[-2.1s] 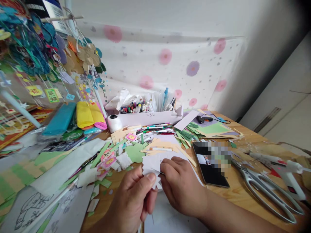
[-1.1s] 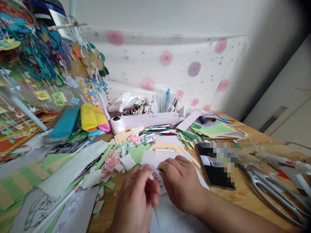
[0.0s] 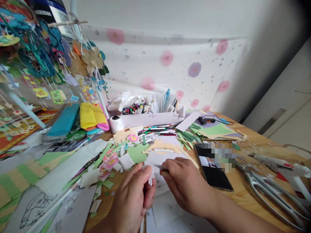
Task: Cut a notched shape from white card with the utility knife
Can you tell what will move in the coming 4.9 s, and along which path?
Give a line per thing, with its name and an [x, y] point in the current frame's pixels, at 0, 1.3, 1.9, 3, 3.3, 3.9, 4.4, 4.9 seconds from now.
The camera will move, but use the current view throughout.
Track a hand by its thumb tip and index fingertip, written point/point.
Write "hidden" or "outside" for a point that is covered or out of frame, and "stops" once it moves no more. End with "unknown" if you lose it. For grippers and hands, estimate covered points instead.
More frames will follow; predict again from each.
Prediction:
white notched card: [154, 166] [150, 161] [152, 166] [157, 178] [155, 174] [158, 175] [156, 169] [150, 168]
black utility knife: [164, 168] [168, 165] [164, 168] [167, 177] [166, 173] [167, 174] [165, 171] [165, 171]
left hand: [149, 166]/[152, 192] [153, 162]/[155, 182] [156, 171]/[158, 191] [160, 182]/[166, 206] [159, 178]/[162, 201] [157, 171]/[160, 198] [159, 168]/[155, 190] [151, 164]/[144, 182]
right hand: [163, 173]/[164, 180] [166, 169]/[163, 173] [163, 172]/[160, 175] [164, 179]/[161, 182] [164, 174]/[163, 181] [165, 173]/[159, 176] [164, 170]/[160, 171] [163, 174]/[161, 177]

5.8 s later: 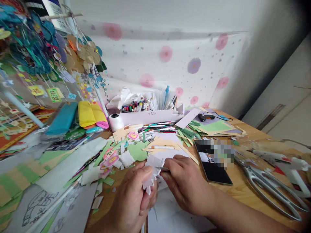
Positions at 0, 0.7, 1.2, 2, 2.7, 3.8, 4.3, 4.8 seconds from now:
white notched card: [153, 170] [154, 169] [154, 166] [155, 168] [155, 169] [157, 169] [141, 155] [149, 166]
black utility knife: [165, 170] [164, 167] [162, 164] [166, 164] [164, 164] [166, 164] [172, 167] [166, 166]
left hand: [155, 167]/[148, 193] [155, 166]/[148, 177] [158, 165]/[153, 181] [156, 167]/[157, 189] [158, 167]/[154, 190] [162, 164]/[163, 183] [147, 153]/[146, 167] [154, 164]/[151, 178]
right hand: [163, 174]/[159, 176] [162, 172]/[165, 178] [160, 172]/[165, 179] [165, 166]/[162, 169] [166, 166]/[164, 172] [166, 162]/[164, 170] [169, 166]/[164, 167] [164, 169]/[162, 173]

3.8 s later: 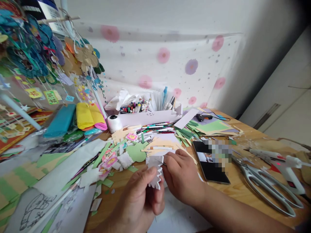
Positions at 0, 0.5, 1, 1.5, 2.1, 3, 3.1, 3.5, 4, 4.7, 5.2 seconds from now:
white notched card: [155, 170] [140, 156] [147, 166] [150, 166] [152, 169] [153, 169] [152, 168] [150, 163] [154, 165] [154, 160] [150, 160]
black utility knife: [164, 164] [170, 167] [164, 166] [165, 165] [165, 166] [163, 163] [163, 163] [172, 162] [178, 174] [181, 176] [178, 179]
left hand: [160, 165]/[161, 183] [145, 153]/[145, 167] [152, 165]/[150, 179] [156, 164]/[152, 178] [157, 165]/[155, 183] [161, 167]/[156, 181] [160, 165]/[156, 182] [155, 165]/[154, 179] [156, 170]/[156, 181] [157, 162]/[154, 166] [154, 162]/[153, 175]
right hand: [164, 162]/[163, 170] [167, 166]/[163, 167] [163, 170]/[161, 173] [163, 170]/[167, 177] [162, 172]/[166, 178] [161, 173]/[168, 179] [161, 171]/[167, 179] [162, 165]/[166, 169] [160, 166]/[165, 170] [160, 161]/[167, 165] [161, 163]/[166, 171]

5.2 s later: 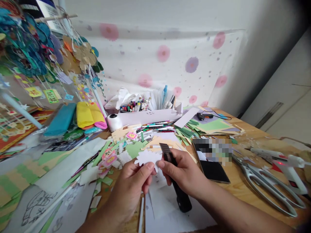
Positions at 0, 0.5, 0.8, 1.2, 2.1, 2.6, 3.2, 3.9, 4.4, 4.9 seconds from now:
white notched card: [148, 159] [141, 156] [142, 160] [141, 162] [143, 162] [145, 160] [148, 164] [153, 163] stops
black utility knife: [176, 177] [161, 164] [160, 168] [158, 169] [160, 170] [158, 165] [163, 171] [177, 179] stops
left hand: [152, 160]/[151, 174] [150, 159]/[149, 172] [151, 163]/[152, 179] [152, 162]/[152, 177] [149, 160]/[148, 180] [147, 161]/[146, 186] [152, 168]/[154, 192] [155, 168]/[156, 188] [157, 167]/[156, 185] [159, 169]/[159, 187]
right hand: [158, 161]/[164, 170] [159, 168]/[155, 170] [159, 169]/[154, 171] [161, 170]/[155, 174] [161, 170]/[155, 171] [159, 172]/[158, 177] [159, 177]/[163, 187] [162, 159]/[166, 169] [162, 155]/[168, 170] [165, 160]/[169, 173]

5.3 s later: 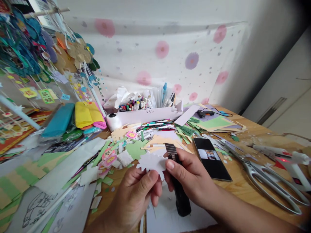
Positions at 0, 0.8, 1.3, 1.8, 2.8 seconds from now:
white notched card: [153, 163] [142, 162] [142, 163] [142, 165] [143, 160]
black utility knife: [177, 179] [161, 167] stops
left hand: [160, 171]/[160, 188] [151, 166]/[152, 188] [153, 169]/[154, 188] [154, 169]/[154, 191] [154, 163]/[153, 184]
right hand: [165, 161]/[169, 175] [160, 170]/[155, 171] [160, 169]/[157, 172] [160, 167]/[157, 171] [159, 165]/[155, 168]

